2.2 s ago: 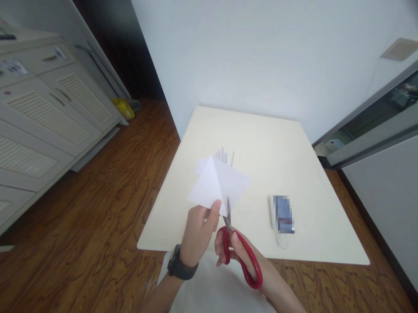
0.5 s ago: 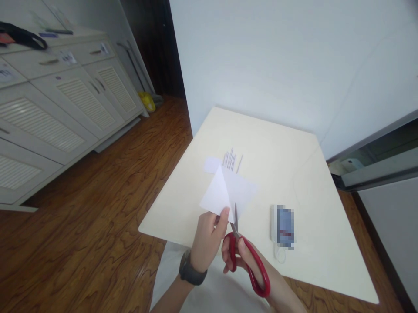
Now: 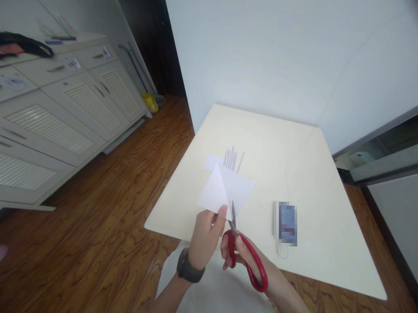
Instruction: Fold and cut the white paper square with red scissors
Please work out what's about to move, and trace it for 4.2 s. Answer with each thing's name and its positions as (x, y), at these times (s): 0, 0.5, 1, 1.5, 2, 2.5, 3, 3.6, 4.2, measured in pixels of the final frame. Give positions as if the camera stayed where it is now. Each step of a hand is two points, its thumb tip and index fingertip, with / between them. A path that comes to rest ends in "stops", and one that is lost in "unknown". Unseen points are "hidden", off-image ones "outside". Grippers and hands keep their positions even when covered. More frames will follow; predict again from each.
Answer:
creased white paper square: (226, 192) (230, 191) (231, 186) (220, 184) (224, 201) (224, 200) (232, 196) stops
red-handled scissors: (238, 243) (242, 244) (243, 239) (229, 238) (238, 266) (238, 267) (242, 261) (239, 258) (238, 261)
left hand: (226, 208)/(219, 235) (231, 208)/(221, 234) (232, 201)/(229, 230) (219, 199)/(214, 230) (225, 219)/(221, 254) (225, 221)/(222, 256) (229, 214)/(226, 247) (229, 215)/(222, 246) (229, 214)/(220, 246)
right hand: (236, 235)/(224, 255) (240, 234)/(226, 253) (245, 231)/(227, 248) (230, 230)/(211, 246) (243, 253)/(217, 271) (236, 257)/(214, 259) (240, 253)/(221, 258) (239, 250)/(220, 259) (242, 255)/(217, 258)

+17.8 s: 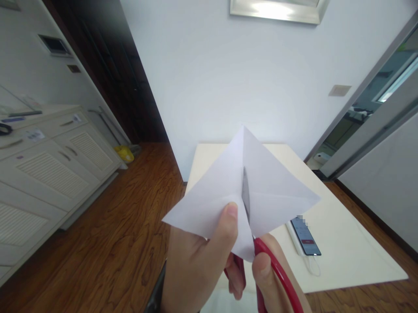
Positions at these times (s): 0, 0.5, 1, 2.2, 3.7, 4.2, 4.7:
creased white paper square: hidden (228, 184) (236, 219) (286, 231) (236, 172) (235, 171) (229, 168)
red-handled scissors: hidden (249, 261) (303, 218) (314, 187) hidden hidden (305, 235)

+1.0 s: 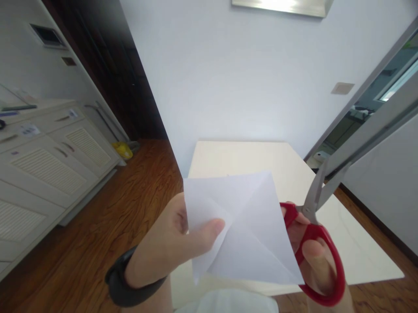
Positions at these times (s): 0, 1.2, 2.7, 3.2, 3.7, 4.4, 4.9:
creased white paper square: (238, 224) (293, 238) (238, 172) (237, 172) (231, 168) (234, 167) (234, 168)
red-handled scissors: (312, 224) (325, 191) hidden hidden (312, 242) (254, 265) (249, 263)
left hand: (223, 224)/(227, 224) (195, 220)/(204, 230) (230, 216)/(217, 256) (230, 217)/(217, 254) (228, 211)/(220, 252) (225, 209)/(224, 234) (225, 211)/(227, 232)
right hand: (314, 249)/(275, 232) (273, 211)/(263, 204) unknown

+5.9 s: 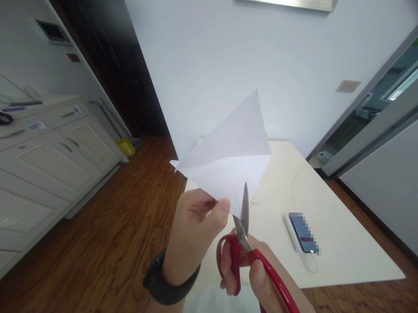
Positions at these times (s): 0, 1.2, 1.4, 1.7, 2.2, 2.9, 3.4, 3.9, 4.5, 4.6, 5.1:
creased white paper square: (233, 157) (226, 157) (226, 156) (225, 156) (221, 158) (225, 158) (223, 158) stops
red-handled scissors: (248, 249) (242, 245) (241, 242) (239, 239) (238, 239) (240, 238) (241, 236) (239, 238) (239, 244) stops
left hand: (223, 201)/(225, 222) (219, 197)/(219, 218) (219, 196)/(219, 217) (217, 195)/(215, 217) (217, 196)/(215, 217) (220, 194)/(211, 224) (222, 189)/(214, 218) (220, 191)/(216, 222) (220, 195)/(210, 229) stops
right hand: (251, 261)/(227, 279) (241, 251)/(233, 281) (243, 254)/(233, 279) (234, 246)/(235, 276) (233, 245)/(234, 273) (232, 243)/(237, 269) (237, 241)/(241, 268) (240, 242)/(233, 261) (230, 250)/(233, 276) (231, 252)/(234, 278) (231, 255)/(236, 281)

